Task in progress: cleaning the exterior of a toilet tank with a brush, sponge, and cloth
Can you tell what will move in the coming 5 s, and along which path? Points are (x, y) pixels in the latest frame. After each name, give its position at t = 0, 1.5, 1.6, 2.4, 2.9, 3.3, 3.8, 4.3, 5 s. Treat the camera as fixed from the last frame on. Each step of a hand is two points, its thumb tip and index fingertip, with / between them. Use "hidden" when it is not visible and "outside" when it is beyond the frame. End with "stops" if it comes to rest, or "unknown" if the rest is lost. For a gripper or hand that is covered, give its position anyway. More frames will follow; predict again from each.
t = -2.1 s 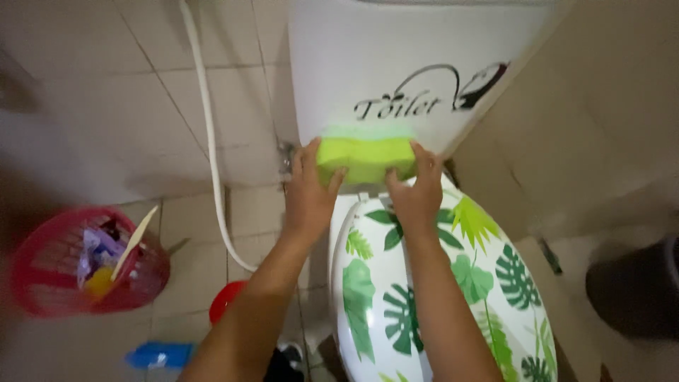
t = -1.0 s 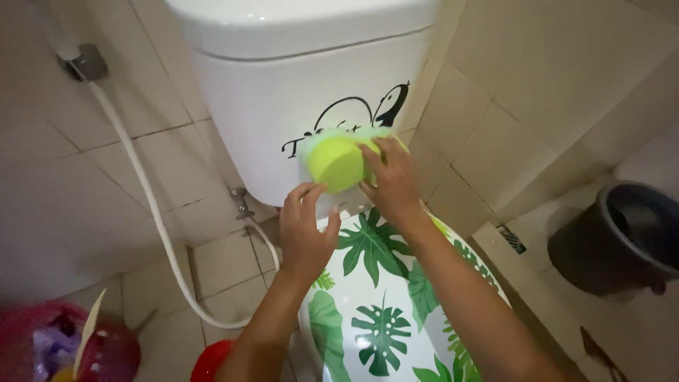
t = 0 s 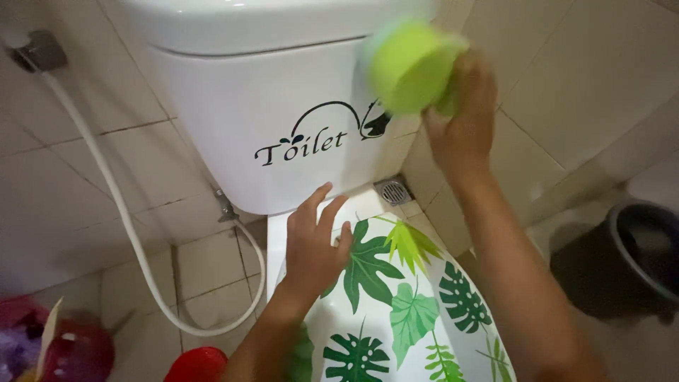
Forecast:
lime green sponge: (422, 70) (357, 124) (350, 146) (289, 177) (299, 151) (262, 111) (284, 205) (274, 194) (257, 166)
left hand: (347, 229)/(342, 197) (320, 222)/(307, 190) (317, 221)/(301, 189) (261, 238)/(229, 205) (252, 240)/(225, 206) (252, 244)/(223, 208) (235, 238)/(199, 205) (236, 239)/(201, 205) (237, 239)/(189, 200)
right hand: (429, 107)/(459, 56) (363, 158)/(357, 105) (356, 178)/(346, 131) (310, 191)/(270, 158) (316, 172)/(276, 135) (285, 141)/(226, 97) (289, 215)/(252, 193) (285, 209)/(247, 186) (266, 179)/(226, 157)

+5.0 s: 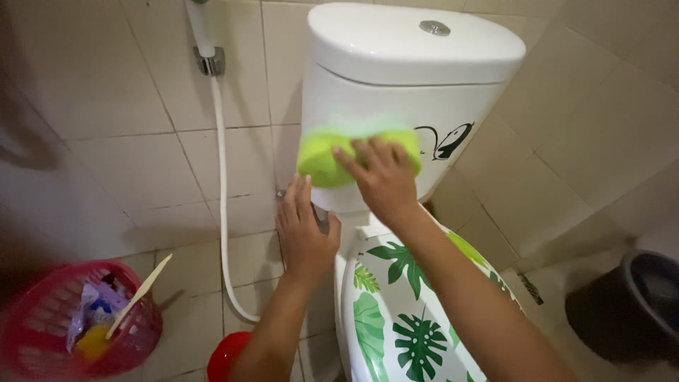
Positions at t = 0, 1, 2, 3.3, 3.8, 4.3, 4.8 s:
lime green sponge: (358, 157) (380, 191) (360, 164) (383, 199) (376, 212) (357, 207) (347, 210)
left hand: (331, 215)/(305, 177) (343, 219)/(327, 180) (334, 216)/(317, 184) (339, 221)/(327, 190) (356, 242)/(338, 194) (340, 229)/(325, 190) (323, 231)/(303, 194)
right hand: (361, 168)/(337, 148) (381, 201)/(361, 183) (370, 183)/(357, 151) (394, 207)/(379, 184) (377, 234)/(376, 203) (367, 240)/(392, 207) (361, 242)/(390, 208)

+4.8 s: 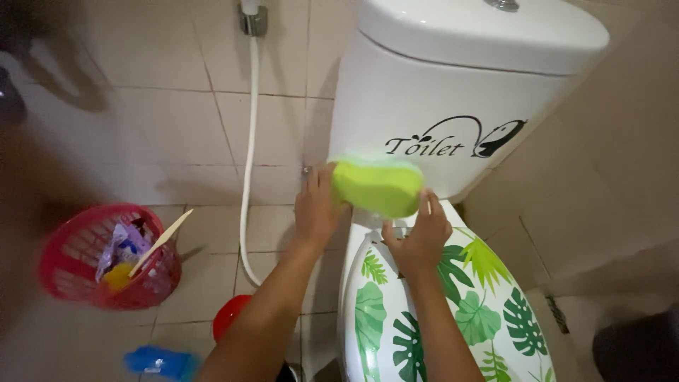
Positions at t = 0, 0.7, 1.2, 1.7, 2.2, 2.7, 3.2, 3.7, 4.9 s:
lime green sponge: (378, 187) (384, 176) (386, 178) (395, 179) (530, 121) (459, 183) (433, 212) (453, 198) (606, 22)
left hand: (349, 205)/(333, 164) (358, 197)/(344, 152) (362, 198)/(344, 154) (378, 196)/(358, 152) (498, 162)/(502, 109) (447, 207)/(440, 171) (408, 236)/(399, 194) (431, 219)/(419, 173) (616, 26)/outside
right hand: (387, 223)/(424, 191) (404, 211)/(424, 184) (408, 211)/(424, 185) (398, 210)/(442, 171) (528, 153)/(603, 98) (472, 208)/(500, 171) (447, 239)/(477, 205) (462, 225)/(495, 193) outside

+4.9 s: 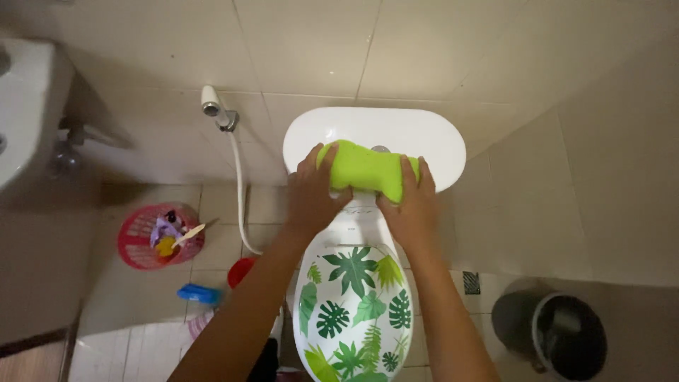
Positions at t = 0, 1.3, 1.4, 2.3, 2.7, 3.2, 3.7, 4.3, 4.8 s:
lime green sponge: (367, 170) (164, 313) (97, 358) outside (52, 359) (70, 338) (93, 335) stops
pink and white striped cloth: (198, 324) (198, 324) (198, 324) (198, 324) (198, 324) (198, 324) (210, 329) (222, 323) (268, 257)
left hand: (349, 191)/(333, 146) (237, 294)/(190, 266) (207, 321)/(156, 296) (105, 373)/(72, 352) (124, 359)/(99, 337) (131, 347)/(96, 334) (160, 341)/(154, 326) (169, 334)/(164, 315) (202, 268)/(198, 257)
right hand: (378, 197)/(405, 158) (260, 289)/(261, 244) (231, 316)/(225, 271) (129, 353)/(115, 333) (148, 351)/(136, 323) (147, 336)/(139, 307) (188, 339)/(173, 317) (188, 339)/(182, 314) (226, 279)/(221, 263)

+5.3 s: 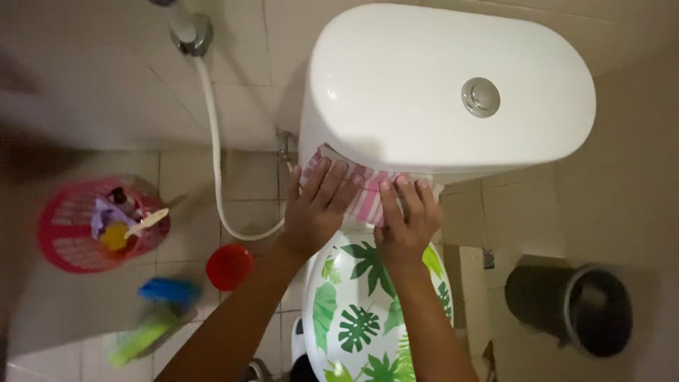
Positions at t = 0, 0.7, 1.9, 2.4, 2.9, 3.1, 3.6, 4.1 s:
pink and white striped cloth: (368, 191) (348, 170) (354, 132) (360, 123) (344, 159) (382, 120) (389, 152) (453, 115)
left hand: (348, 198)/(357, 178) (322, 178)/(332, 160) (331, 167)/(340, 141) (329, 161)/(342, 129) (320, 192)/(329, 165) (349, 167)/(365, 143) (363, 181)/(387, 158) (423, 169)/(453, 151)
right hand: (388, 212)/(383, 186) (360, 191)/(352, 166) (372, 173)/(363, 144) (375, 165)/(370, 131) (356, 194)/(348, 167) (399, 176)/(392, 143) (403, 187)/(401, 158) (474, 171)/(481, 137)

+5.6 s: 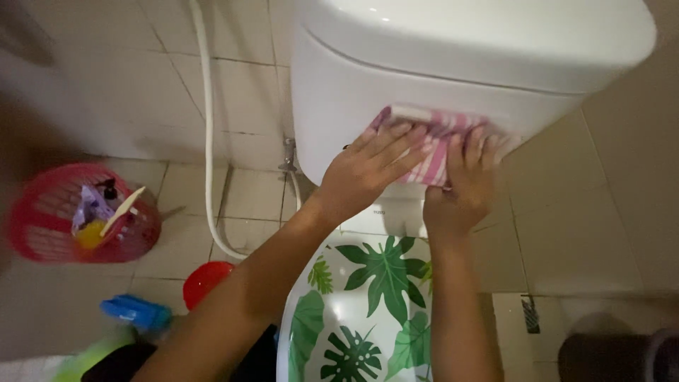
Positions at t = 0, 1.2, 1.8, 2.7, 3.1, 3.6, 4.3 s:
pink and white striped cloth: (437, 145) (315, 142) (300, 189) (347, 157) (365, 123) (350, 139) (349, 130)
left hand: (402, 168)/(427, 142) (284, 171)/(293, 122) (281, 205)/(293, 179) (317, 176)/(336, 148) (332, 146)/(351, 112) (313, 160)/(336, 129) (318, 155)/(336, 121)
right hand: (447, 170)/(454, 138) (327, 171)/(311, 143) (313, 220)/(300, 189) (368, 190)/(357, 150) (389, 163)/(375, 115) (370, 175)/(357, 135) (372, 169)/(356, 125)

